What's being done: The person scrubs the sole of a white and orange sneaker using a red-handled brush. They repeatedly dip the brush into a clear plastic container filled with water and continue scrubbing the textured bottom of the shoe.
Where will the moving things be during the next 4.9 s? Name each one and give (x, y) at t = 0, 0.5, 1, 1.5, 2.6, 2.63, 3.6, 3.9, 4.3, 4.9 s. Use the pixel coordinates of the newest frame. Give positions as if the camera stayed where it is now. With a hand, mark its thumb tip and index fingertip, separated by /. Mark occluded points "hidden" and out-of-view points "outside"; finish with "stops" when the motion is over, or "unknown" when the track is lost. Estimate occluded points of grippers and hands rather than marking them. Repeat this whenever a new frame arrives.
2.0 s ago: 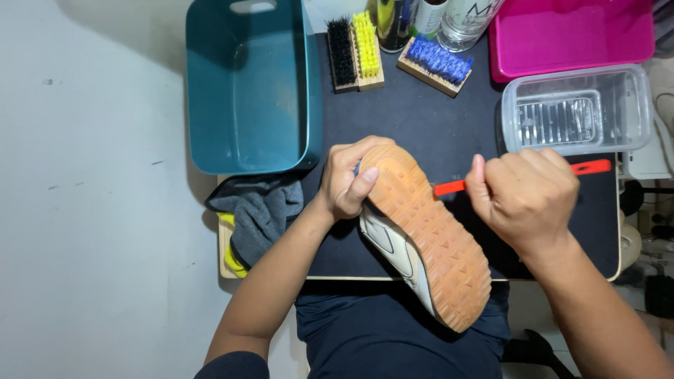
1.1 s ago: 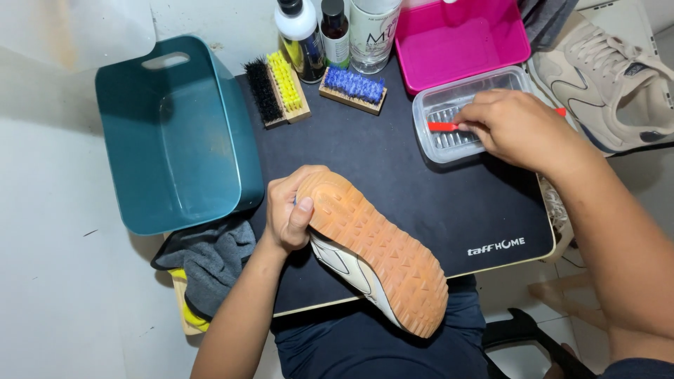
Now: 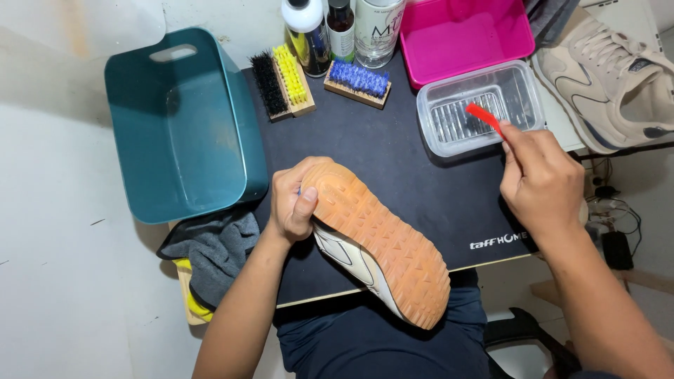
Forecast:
white sneaker with orange sole: (379, 244) (375, 243) (372, 247) (369, 244) (365, 247) stops
red-handled brush: (493, 123) (508, 146) (368, 223) (365, 204) (351, 228) (356, 217) (357, 184) (349, 174) (337, 181) (319, 198)
left hand: (315, 188)/(335, 175) (313, 189)/(334, 174) (313, 194)/(334, 173) (313, 189)/(333, 172) (305, 197)/(327, 176) (304, 198)/(327, 176) (307, 201)/(329, 177) (302, 201)/(327, 176) (289, 202)/(327, 177) (289, 220)/(329, 176)
right hand: (517, 140)/(508, 123) (529, 137)/(526, 157) (375, 188)/(398, 200) (371, 171)/(393, 185) (361, 183)/(381, 197) (361, 181)/(382, 196) (363, 151)/(383, 166) (356, 142)/(377, 158) (343, 148)/(365, 161) (323, 152)/(347, 165)

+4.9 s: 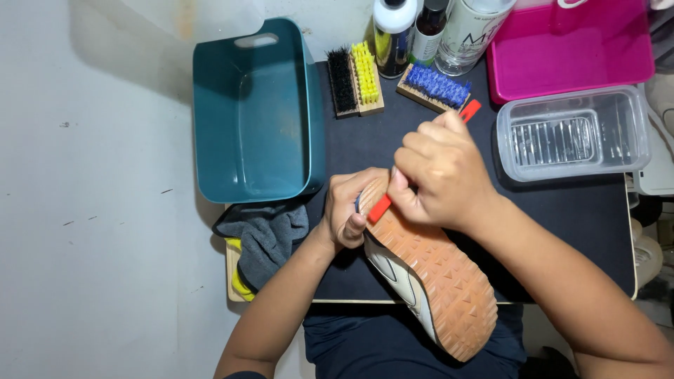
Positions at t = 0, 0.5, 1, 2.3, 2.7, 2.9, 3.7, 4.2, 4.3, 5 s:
white sneaker with orange sole: (427, 265) (425, 262) (427, 265) (421, 263) (426, 264) (422, 267) (425, 251) (426, 254) (424, 252) (424, 258)
red-handled brush: (384, 204) (404, 182) (437, 202) (419, 272) (432, 244) (416, 266) (429, 215) (427, 212) (423, 215) (406, 237)
left hand: (355, 224)/(396, 183) (353, 222)/(397, 182) (360, 224)/(397, 184) (375, 218)/(395, 185) (379, 211)/(397, 186) (376, 210)/(396, 183) (376, 192)/(396, 171) stops
right hand: (398, 158)/(419, 175) (417, 157)/(438, 175) (450, 177)/(471, 198) (444, 227)/(465, 246) (456, 206)/(475, 226) (434, 219)/(456, 237) (443, 192)/(465, 212) (442, 182)/(465, 202) (437, 187)/(461, 207) (422, 193)/(444, 211)

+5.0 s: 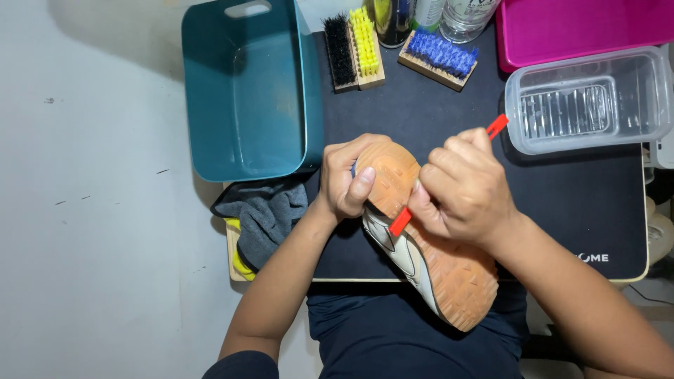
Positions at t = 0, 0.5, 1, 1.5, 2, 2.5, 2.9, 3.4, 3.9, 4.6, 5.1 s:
red-handled brush: (404, 217) (419, 203) (432, 179) (420, 210) (437, 160) (420, 182) (439, 155) (440, 166) (392, 208) (407, 205) (414, 184)
left hand: (373, 169)/(394, 150) (375, 170)/(396, 150) (374, 171)/(395, 151) (373, 179)/(393, 156) (371, 186)/(392, 161) (373, 183)/(393, 160) stops
right hand: (421, 170)/(445, 190) (429, 165)/(455, 187) (442, 148)/(468, 171) (443, 165)/(463, 185) (459, 126)/(481, 147) (443, 134)/(468, 154) (465, 117)/(487, 138) (468, 127)/(487, 152) (415, 165)/(441, 182) (429, 162)/(454, 180) (434, 146)/(458, 166)

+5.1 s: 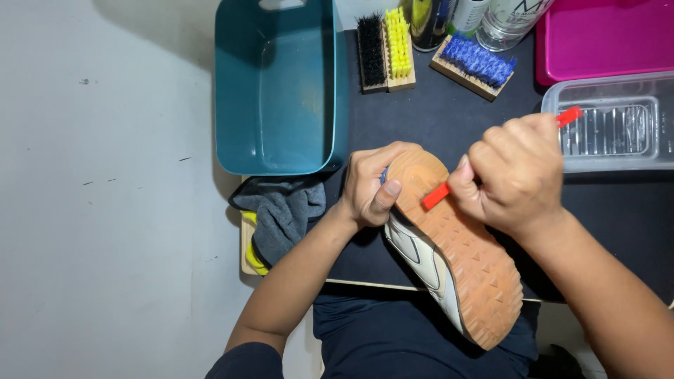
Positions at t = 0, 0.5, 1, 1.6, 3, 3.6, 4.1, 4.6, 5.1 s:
white sneaker with orange sole: (449, 247) (452, 249) (455, 246) (454, 246) (459, 244) (471, 239) (472, 233) (469, 243) (456, 254)
red-handled brush: (441, 192) (449, 175) (420, 190) (411, 205) (593, 114) (596, 114) (608, 118) (570, 189) (468, 255)
left hand: (399, 183)/(422, 158) (396, 188)/(426, 160) (385, 193)/(424, 159) (385, 200)/(426, 158) (394, 209)/(426, 162) (406, 191)/(429, 162) (406, 185)/(431, 159) (404, 186)/(431, 161) (402, 197)/(427, 164)
right hand: (467, 154)/(489, 176) (475, 138)/(497, 164) (442, 139)/(467, 161) (431, 145)/(458, 167) (637, 96)/(652, 135) (618, 118)/(632, 121) (628, 121)/(642, 126) (589, 160)/(625, 210) (491, 212)/(513, 241)

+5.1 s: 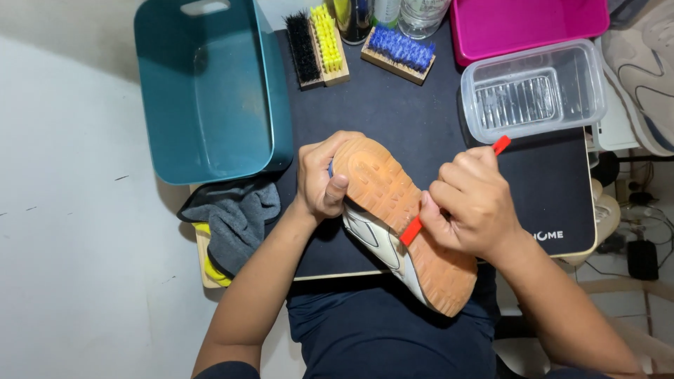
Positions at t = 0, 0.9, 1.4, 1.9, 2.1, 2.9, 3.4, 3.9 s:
red-handled brush: (415, 227) (413, 219) (426, 183) (414, 202) (409, 226) (424, 204) (422, 201) (406, 238)
left hand: (342, 180)/(367, 147) (353, 173)/(369, 143) (357, 168)/(369, 143) (356, 165)/(368, 143) (357, 167)/(369, 145) (345, 189)/(362, 156) (344, 187)/(361, 157) (346, 182)/(364, 153)
right hand: (428, 184)/(453, 207) (422, 181)/(447, 205) (436, 159)/(459, 184) (426, 165)/(451, 189) (421, 179)/(447, 204) (436, 182)/(456, 205) (438, 172)/(458, 194) (424, 194)/(444, 217)

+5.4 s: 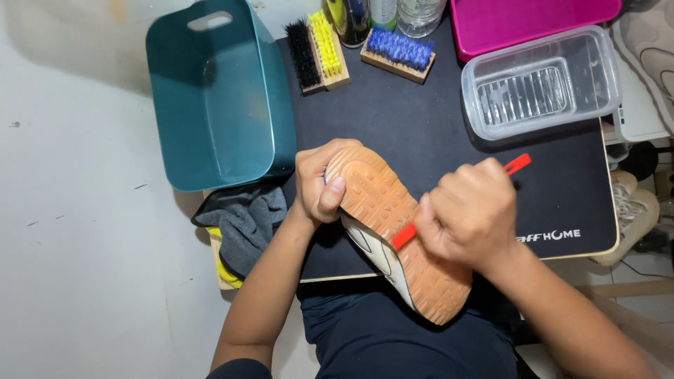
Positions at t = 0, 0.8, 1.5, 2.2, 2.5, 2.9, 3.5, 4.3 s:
red-handled brush: (410, 232) (436, 191) (399, 230) (402, 230) (459, 188) (469, 180) (468, 186) (473, 191)
left hand: (345, 181)/(364, 151) (341, 175)/(361, 154) (342, 181)/(362, 154) (340, 179)/(360, 156) (336, 178)/(359, 157) (342, 168)/(364, 150) (339, 164)/(366, 144) (337, 171)/(358, 142)
right hand: (426, 194)/(446, 216) (455, 166)/(477, 197) (418, 184)/(440, 210) (428, 182)/(451, 212) (489, 165)/(508, 209) (481, 181)/(501, 212) (455, 185)/(491, 209) (465, 192)/(485, 209)

